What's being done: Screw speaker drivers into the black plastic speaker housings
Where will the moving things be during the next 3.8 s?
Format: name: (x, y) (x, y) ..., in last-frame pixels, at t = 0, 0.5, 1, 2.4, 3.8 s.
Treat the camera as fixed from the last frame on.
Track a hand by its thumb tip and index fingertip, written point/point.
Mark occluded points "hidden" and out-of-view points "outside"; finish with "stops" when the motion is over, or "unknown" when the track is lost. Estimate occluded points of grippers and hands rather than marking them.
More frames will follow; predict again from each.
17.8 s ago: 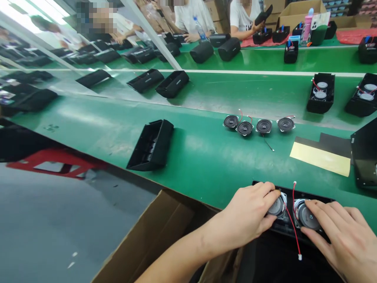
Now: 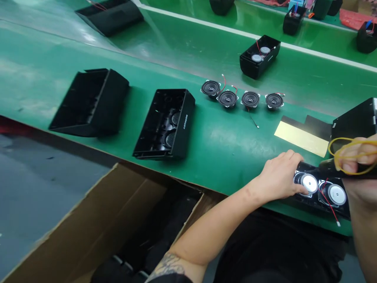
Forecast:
black electric screwdriver with yellow cord: hidden hidden (333, 152) (376, 185) (334, 156)
left hand: (308, 196)/(302, 165) (308, 196)/(302, 168) (308, 196)/(302, 165) (305, 182)/(301, 181) (310, 195)/(299, 168)

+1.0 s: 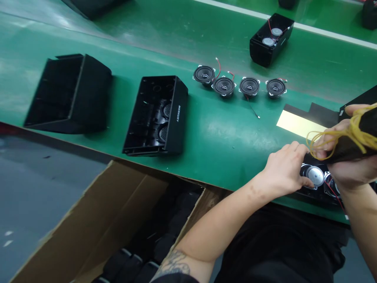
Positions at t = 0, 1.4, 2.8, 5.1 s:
black speaker housing with two grilles: (315, 179) (323, 183) (315, 180) (314, 173)
black electric screwdriver with yellow cord: (350, 141) outside (348, 147) outside
left hand: (314, 188)/(307, 157) (311, 174)/(306, 173) (316, 187)/(304, 159) (287, 183)/(306, 163)
right hand: outside/(339, 117) outside outside/(364, 117) unknown

